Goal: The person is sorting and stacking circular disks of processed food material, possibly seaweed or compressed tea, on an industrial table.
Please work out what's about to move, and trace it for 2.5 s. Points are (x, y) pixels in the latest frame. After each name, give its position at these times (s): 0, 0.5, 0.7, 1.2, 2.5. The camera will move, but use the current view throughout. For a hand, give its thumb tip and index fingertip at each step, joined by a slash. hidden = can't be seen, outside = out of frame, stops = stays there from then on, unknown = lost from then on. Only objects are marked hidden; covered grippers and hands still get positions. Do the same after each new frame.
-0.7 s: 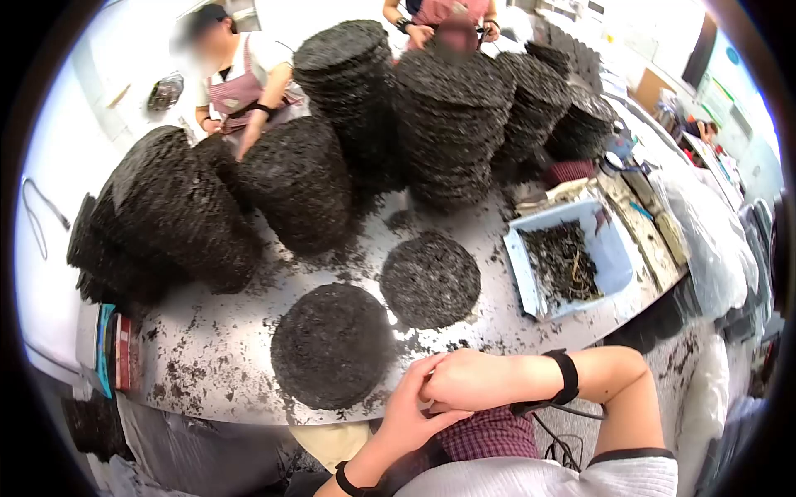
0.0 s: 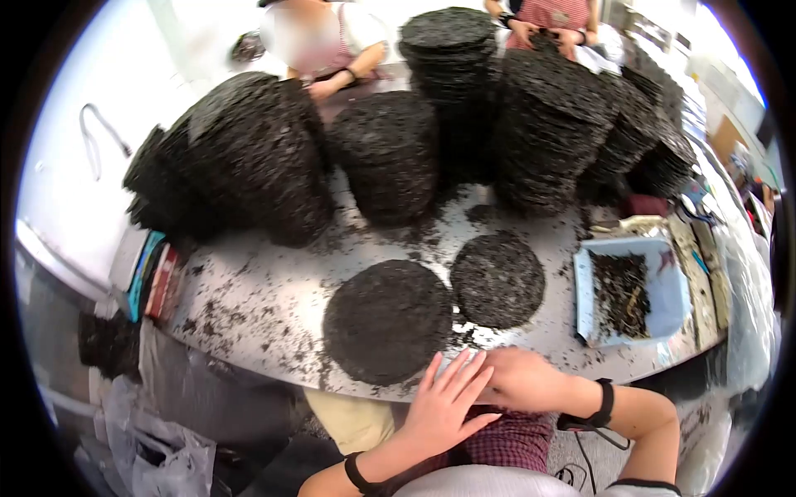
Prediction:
dark round seaweed disk: (388, 321) (385, 318) (445, 250) (501, 276) (501, 276)
left hand: (497, 417)/(490, 369) (378, 388)/(350, 355) (380, 389)/(339, 353) (496, 420)/(503, 395) (531, 421)/(529, 413)
right hand: (491, 393)/(483, 372) (458, 334)/(430, 312) (499, 294)/(492, 279) (566, 295)/(570, 288) (498, 335)/(494, 331)

